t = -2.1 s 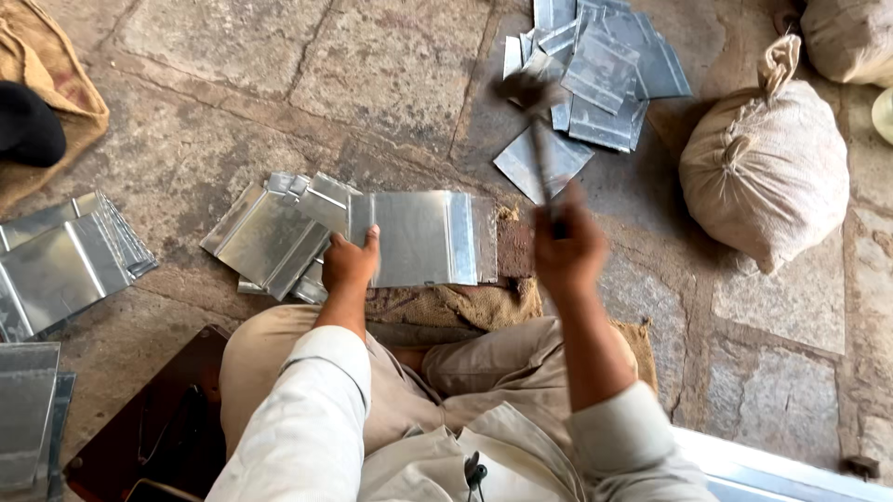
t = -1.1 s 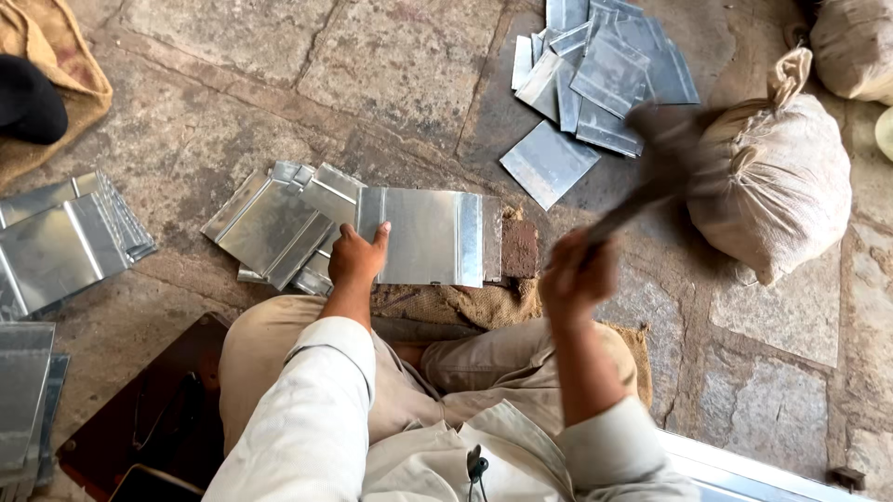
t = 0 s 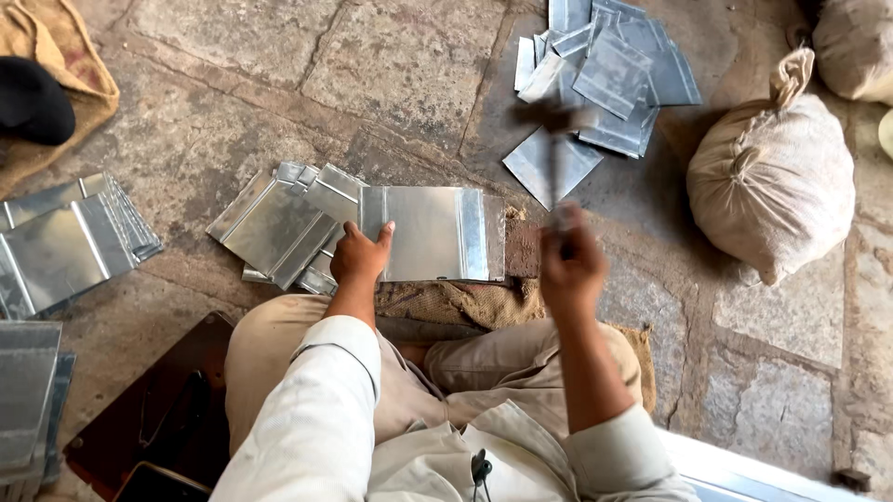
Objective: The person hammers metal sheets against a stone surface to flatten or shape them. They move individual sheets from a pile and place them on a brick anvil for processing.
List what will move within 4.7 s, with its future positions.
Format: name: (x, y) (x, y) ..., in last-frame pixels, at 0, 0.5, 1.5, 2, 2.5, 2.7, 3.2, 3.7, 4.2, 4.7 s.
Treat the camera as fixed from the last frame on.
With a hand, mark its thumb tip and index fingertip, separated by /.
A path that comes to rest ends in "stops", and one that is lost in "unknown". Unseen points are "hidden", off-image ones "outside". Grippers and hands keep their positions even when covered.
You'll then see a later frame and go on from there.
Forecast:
claw hammer: (555, 156) (605, 216) (536, 173) (479, 233) (769, 242) (483, 237) (756, 240) (648, 139) (510, 229) (644, 265)
left hand: (393, 227)/(354, 233) (396, 223)/(353, 209) stops
right hand: (548, 224)/(554, 205) (531, 232)/(531, 215) (532, 214)/(542, 232) (500, 250)/(503, 242) (660, 251)/(689, 222) (506, 257)/(508, 257) (683, 241)/(698, 215) (618, 198)/(627, 187) (510, 258)/(515, 267) (567, 265)/(564, 255)

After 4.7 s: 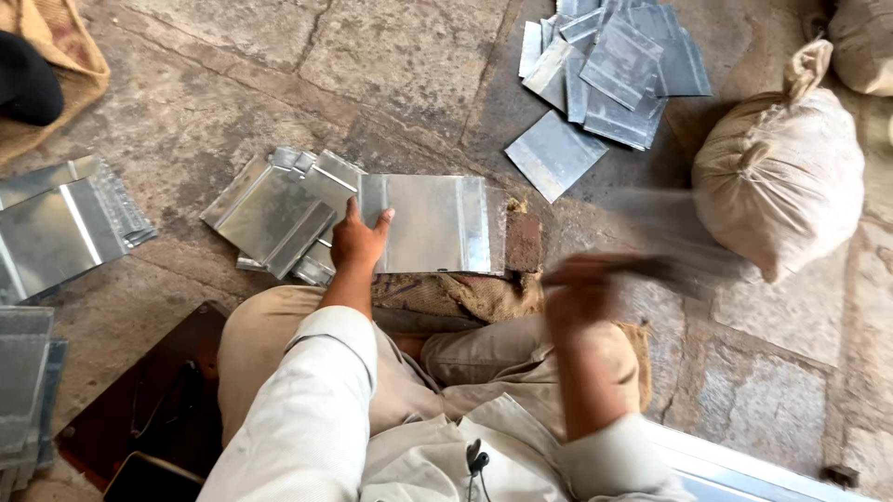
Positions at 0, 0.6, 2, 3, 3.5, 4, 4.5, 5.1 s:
claw hammer: (649, 265) (771, 264) (633, 265) (552, 195) (484, 262) (601, 269) (558, 247) (483, 269)
ridged metal sheet with a dark spot on one side: (424, 223) (422, 225) (421, 218) (415, 217) (410, 214) stops
left hand: (393, 212)/(349, 196) (392, 212)/(353, 199) (385, 207)/(346, 203) (376, 207)/(341, 207) stops
right hand: (570, 263)/(568, 253) (646, 264)/(666, 245) (592, 283)/(588, 279) (550, 254)/(548, 249) (495, 294)/(497, 286) (559, 290)/(557, 281) (538, 289)/(540, 273) (494, 303)/(503, 280)

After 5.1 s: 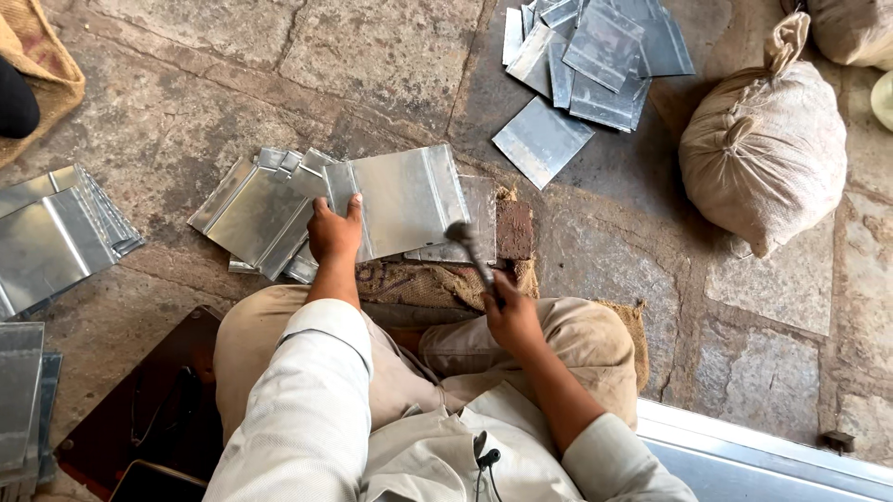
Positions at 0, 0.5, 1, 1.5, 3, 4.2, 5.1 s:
claw hammer: (474, 258) (526, 266) (555, 183) (484, 181) (525, 267) (481, 206) (477, 225)
ridged metal sheet with a dark spot on one side: (396, 202) (414, 222) (412, 225) (410, 226) (436, 225) (416, 213) (411, 208)
left hand: (360, 196)/(327, 202) (378, 207)/(341, 202) (377, 210)/(340, 203) (374, 213)/(338, 209) (361, 220)/(367, 203) (375, 206)/(343, 197) (366, 200)/(338, 201)
right hand: (487, 291)/(496, 268) (523, 269)/(520, 275) (533, 225)/(540, 210) (487, 218)/(493, 208) (520, 270)/(521, 273) (499, 239)/(504, 213) (494, 259)/(497, 237)

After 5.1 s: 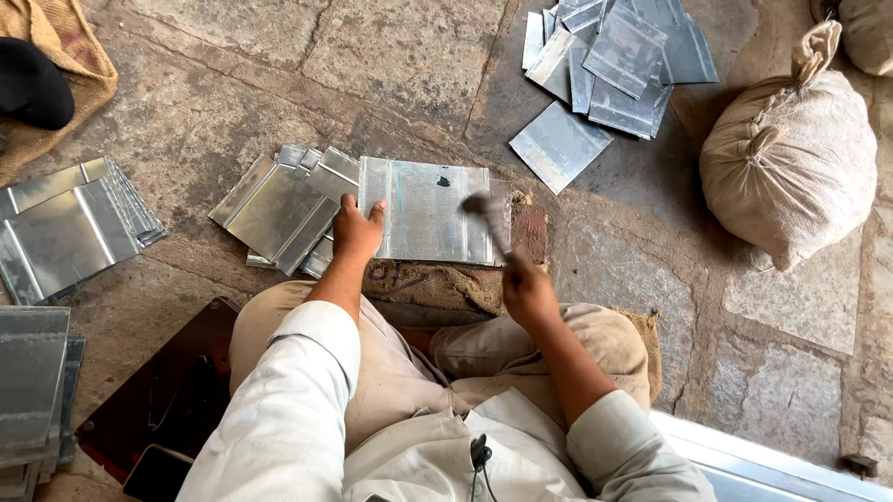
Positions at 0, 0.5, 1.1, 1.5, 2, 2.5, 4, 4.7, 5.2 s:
claw hammer: (491, 230) (486, 237) (519, 227) (508, 236) (523, 198) (507, 201) (534, 253) (542, 247) (546, 235)
ridged metal sheet with a dark spot on one side: (426, 212) (418, 204) (413, 202) (412, 203) (412, 205) (417, 208) outside (621, 50) (621, 50)
ridged metal sheet: (275, 213) (275, 213) (275, 213) (275, 213) (275, 213) (275, 213) (275, 213) (275, 213) (281, 188)
left hand: (382, 203)/(355, 203) (374, 199)/(351, 201) (367, 194)/(344, 196) (367, 194)/(345, 198) (370, 196)/(345, 197) (369, 198)/(341, 196) (602, 105)/(579, 105) (286, 193)/(278, 208) (267, 189)/(255, 209)
right hand: (507, 264)/(511, 243) (503, 270)/(505, 258) (523, 272)/(535, 253) (518, 269)/(526, 251) (522, 242)/(532, 222) (506, 238)/(519, 216) (523, 285)/(529, 278) (532, 283)/(544, 259) (536, 271)/(548, 249)

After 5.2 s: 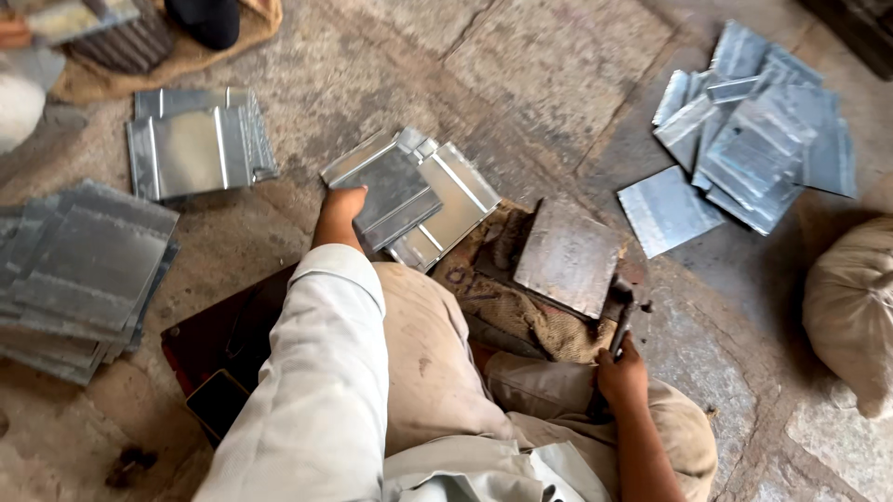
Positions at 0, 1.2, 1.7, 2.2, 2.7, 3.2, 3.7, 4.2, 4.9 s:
claw hammer: (622, 321) (621, 325) (612, 332) (610, 328) (602, 331) (638, 307) (655, 263) (801, 298) (842, 289)
ridged metal sheet: (382, 191) (373, 171) (507, 161) (541, 265) (535, 267) (516, 261) stops
left hand: (369, 187)/(351, 201) (367, 195)/(366, 188) (450, 207)/(452, 196) (481, 288)/(499, 276) (490, 245)/(452, 211) (483, 239)/(457, 200) (487, 244)/(459, 204) (490, 241)/(456, 220) (487, 241)/(456, 217)
right hand: (602, 353)/(619, 335) (600, 355)/(623, 340) (592, 350)/(617, 333) (594, 342)/(595, 339) (592, 342)/(591, 341) (614, 346)/(615, 349) (618, 309)/(624, 301) (687, 308)/(688, 316) (722, 317)/(709, 320)

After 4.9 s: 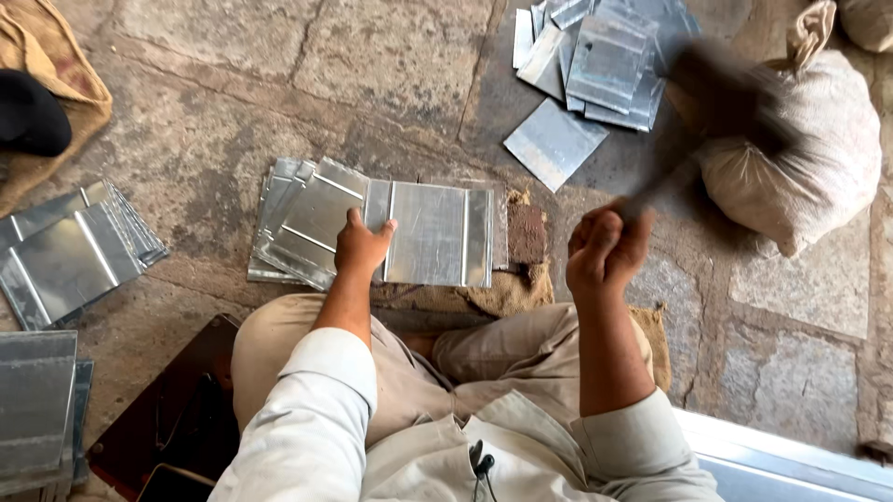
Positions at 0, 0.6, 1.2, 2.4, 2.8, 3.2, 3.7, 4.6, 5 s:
claw hammer: (691, 153) (612, 134) (535, 155) (494, 216) (689, 120) (496, 203) (613, 196) (484, 220) (790, 177)
left hand: (394, 224)/(357, 213) (392, 225)/(355, 214) (391, 221)/(354, 211) (392, 222)/(354, 202) (383, 218)/(357, 206) (378, 214)/(355, 214) stops
right hand: (605, 218)/(597, 225) (572, 220)/(565, 228) (532, 216)/(529, 229) (510, 248)/(513, 252) (606, 208)/(594, 214) (506, 247)/(512, 254) (556, 234)/(555, 228) (503, 255)/(507, 259) (613, 225)/(602, 222)

